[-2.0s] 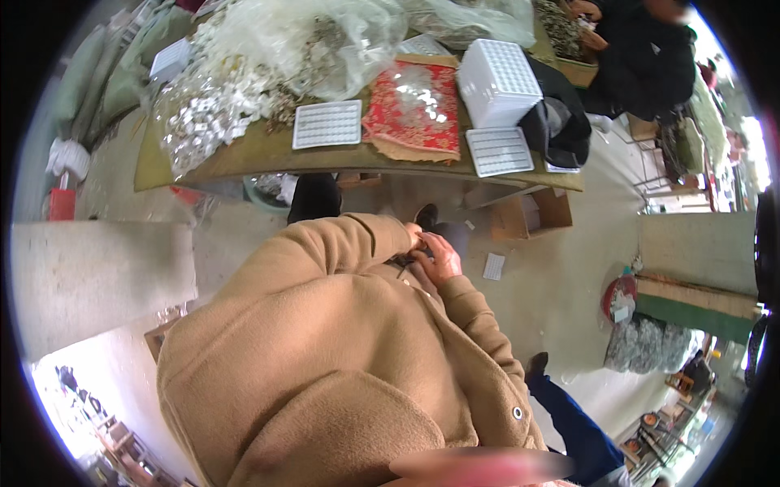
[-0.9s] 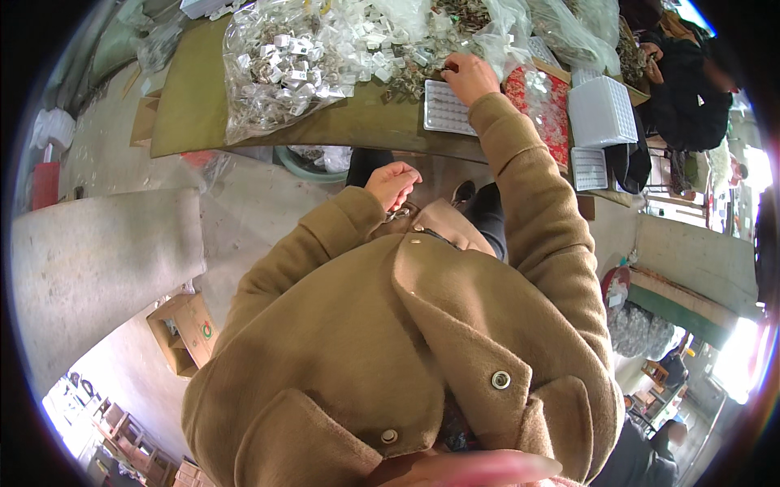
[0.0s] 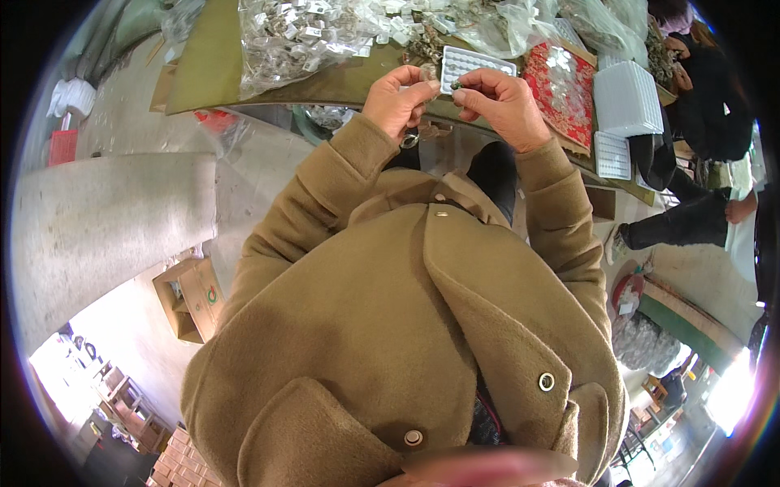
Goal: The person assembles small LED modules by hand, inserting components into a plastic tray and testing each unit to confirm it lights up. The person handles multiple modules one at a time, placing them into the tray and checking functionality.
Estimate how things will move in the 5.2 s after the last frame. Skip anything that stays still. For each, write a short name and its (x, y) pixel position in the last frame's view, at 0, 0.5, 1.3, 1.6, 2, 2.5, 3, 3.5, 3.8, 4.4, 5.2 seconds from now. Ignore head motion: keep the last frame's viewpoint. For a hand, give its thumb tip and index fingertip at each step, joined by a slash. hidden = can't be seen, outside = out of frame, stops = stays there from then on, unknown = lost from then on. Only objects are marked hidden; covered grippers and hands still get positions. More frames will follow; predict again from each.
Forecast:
small green circuit board with coiled LED wire: (455, 86) (496, 109) (498, 112) (498, 116) (495, 127) (456, 140) (457, 124) (452, 127) (463, 103) (475, 109) (481, 113)
small white hinged battery case: hidden hidden hidden hidden hidden hidden hidden (374, 53) (406, 61) (451, 94) (478, 100)
white LED module with coiled wire: (408, 135) hidden hidden hidden hidden hidden hidden hidden (397, 119) (436, 153) hidden
left hand: (435, 81)/(429, 82) (466, 110)/(467, 95) (488, 119)/(487, 118) (485, 126)/(486, 120) (466, 151)/(466, 142) (449, 138)/(445, 148) (374, 70)/(369, 49) (378, 63)/(363, 54) (411, 62)/(413, 65) (445, 103)/(449, 95) (468, 115)/(471, 95)
right hand: (459, 92)/(457, 87) (504, 109)/(499, 107) (502, 118)/(502, 116) (497, 125)/(502, 123) (495, 135)/(498, 131) (459, 149)/(464, 146) (459, 133)/(462, 131) (451, 136)/(456, 134) (463, 111)/(466, 111) (480, 115)/(479, 118) (486, 122)/(485, 123)

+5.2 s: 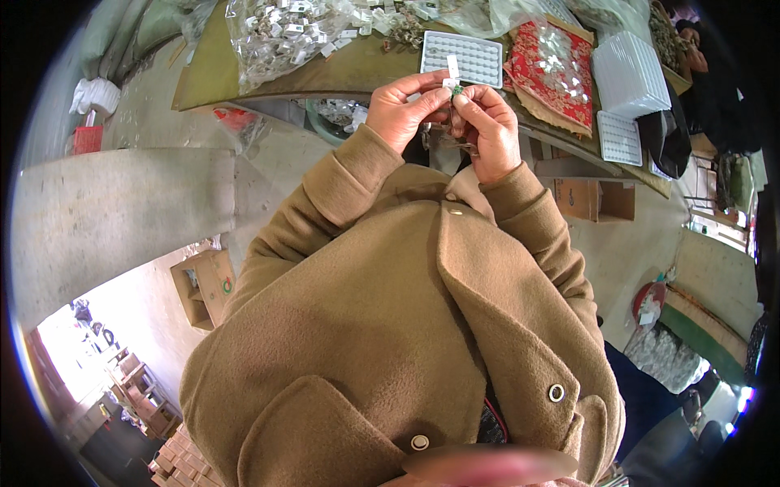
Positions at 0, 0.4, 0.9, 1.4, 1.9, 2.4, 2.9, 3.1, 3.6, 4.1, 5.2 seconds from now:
empty white plastic battery tray: (463, 58) (463, 58) (463, 58) (463, 58) (463, 58) (463, 58) (461, 54) (460, 55) (458, 57) (477, 44) (615, 137)
small green circuit board with coiled LED wire: (457, 90) (456, 94) (448, 101) (446, 83) (441, 78) (415, 90) (430, 109) (427, 106) (422, 105) (428, 111) (460, 131)
small white hinged battery case: (452, 77) (463, 80) (444, 85) (437, 68) (438, 73) (412, 80) (430, 100) (428, 97) (421, 95) (427, 102) (462, 123)
white LED module with coiled wire: hidden hidden (421, 135) (416, 105) (408, 102) (402, 116) (411, 132) (410, 129) (404, 128) (409, 135) (436, 149)
left hand: (442, 92)/(447, 74) (450, 98)/(456, 82) (440, 87)/(445, 83) (427, 68)/(442, 64) (419, 70)/(438, 70) (411, 92)/(417, 87) (425, 109)/(431, 109) (422, 106)/(430, 106) (414, 107)/(422, 104) (418, 113)/(427, 108) (453, 131)/(460, 127)
right hand: (462, 98)/(461, 99) (460, 99)/(462, 100) (461, 104)/(459, 88) (475, 92)/(473, 80) (463, 89)/(465, 83) (460, 67)/(460, 68) (470, 83)/(469, 75) (469, 81)/(470, 76) (484, 69)/(485, 64) (503, 77)/(502, 70) (616, 156)/(620, 152)

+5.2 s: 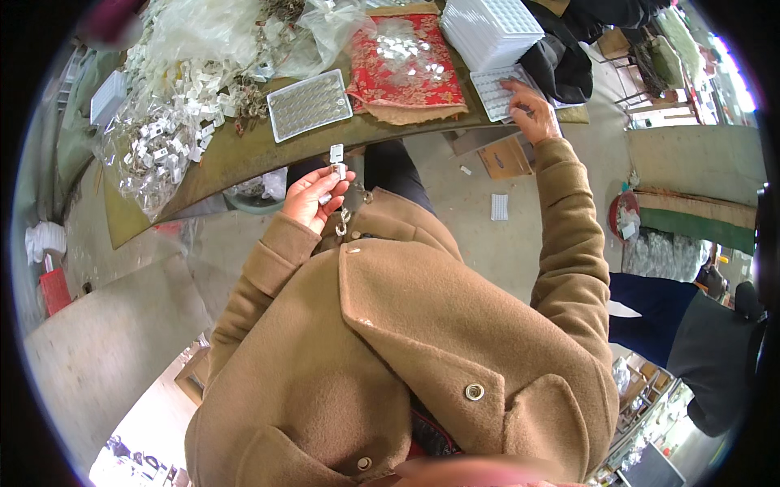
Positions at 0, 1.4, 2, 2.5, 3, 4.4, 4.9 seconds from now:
small green circuit board with coiled LED wire: (339, 170) (324, 164) (313, 171) (306, 162) (304, 166) (333, 156) (321, 156)
small white hinged battery case: (338, 162) (322, 156) (310, 162) (303, 154) (302, 157) (332, 146) (319, 146)
white LED module with coiled wire: (324, 198) (316, 195) (305, 202) (295, 195) (292, 197) hidden (316, 182)
left hand: (331, 175)/(338, 167) (317, 168)/(326, 162) (306, 176)/(314, 168) (298, 168)/(307, 160) (295, 172)/(306, 164) (330, 162)/(334, 151) (312, 154)/(322, 154)
right hand: (511, 111)/(513, 105) (392, 93)/(390, 87) (355, 107)/(355, 100) (357, 104)/(357, 95) (352, 113)/(350, 105) (344, 158)/(337, 156) (337, 112)/(338, 107)

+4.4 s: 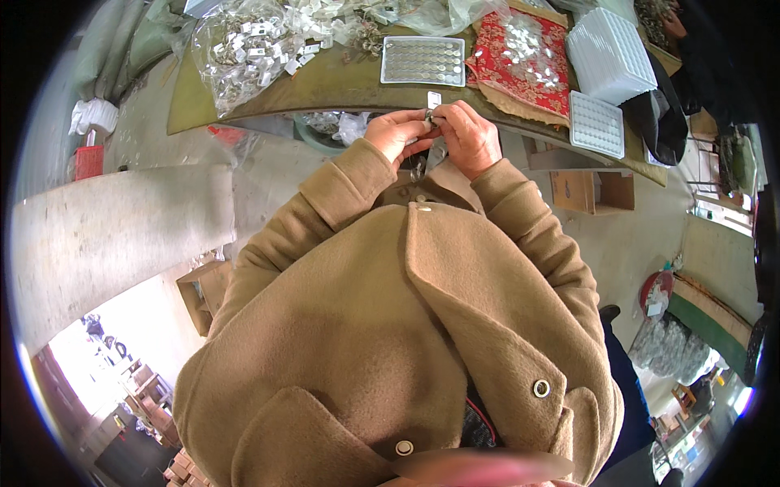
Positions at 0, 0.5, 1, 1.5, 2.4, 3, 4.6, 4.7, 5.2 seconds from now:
small green circuit board with coiled LED wire: (430, 117) (419, 113) (414, 100) (411, 109) hidden hidden hidden hidden hidden
small white hinged battery case: (433, 107) (420, 103) (415, 91) (413, 98) (425, 144) (424, 134) (453, 125) (455, 124) (450, 99)
white LED module with coiled wire: hidden (405, 136) (400, 129) (398, 147) (395, 175) (403, 163) (427, 147) (423, 151) (418, 139)
left hand: (426, 121)/(432, 113) (411, 107)/(420, 112) (409, 104)/(419, 101) (411, 112)/(418, 107) (406, 147)/(416, 149) (412, 125)/(424, 134) (443, 115)/(462, 127) (443, 117)/(462, 128) (435, 95)/(456, 101)
right hand: (443, 122)/(437, 118) (449, 78)/(452, 73) (441, 89)/(440, 77) (424, 109)/(416, 102) (423, 146)/(411, 148) (422, 148)/(416, 119) (497, 71)/(501, 68) (499, 70)/(503, 67) (515, 70)/(507, 56)

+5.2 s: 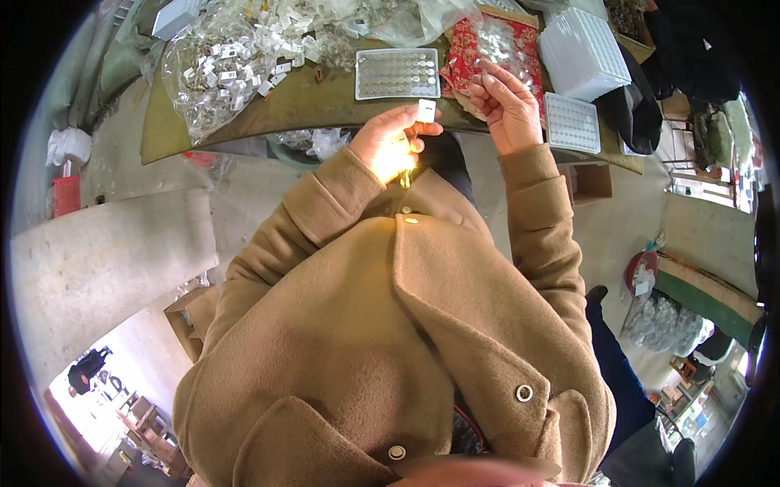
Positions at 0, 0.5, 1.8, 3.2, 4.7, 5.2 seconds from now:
small white hinged battery case: (427, 112) (426, 109) (409, 129) hidden hidden hidden
clear plastic bag of white LED modules: (213, 79) (213, 79) (213, 79) (224, 70) (186, 78) (189, 64)
small clear plastic pull tab: (477, 80) (452, 98) hidden hidden hidden hidden
left hand: (412, 110)/(433, 114) (415, 105)/(429, 109) (404, 121)/(399, 131) (191, 33)/(193, 25) (168, 93)/(169, 101) (208, 73)/(202, 86)
right hand: (489, 78)/(481, 64) (463, 101)/(456, 91) (419, 127)/(419, 120) (441, 128)/(434, 125) (193, 8)/(209, 1) outside

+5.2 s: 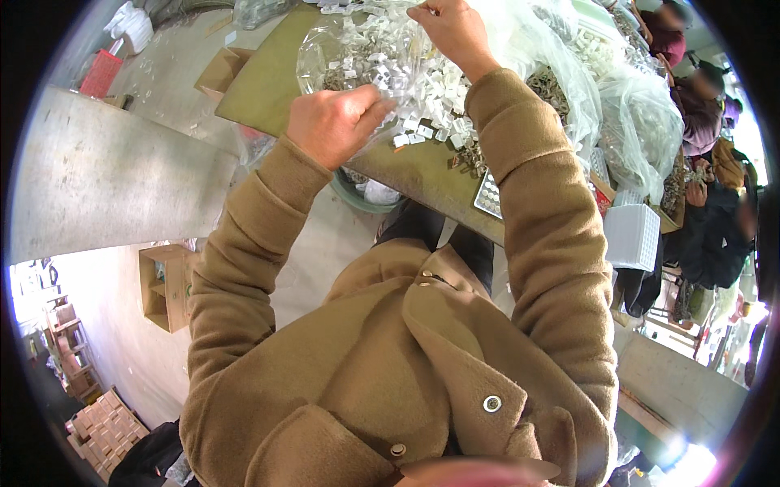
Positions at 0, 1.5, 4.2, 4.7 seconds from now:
clear plastic bag of white LED modules: (362, 71) (346, 85) stops
left hand: (389, 105)/(370, 109) (366, 93)/(375, 88) unknown
right hand: (411, 11)/(420, 15) (515, 217)/(507, 210) unknown

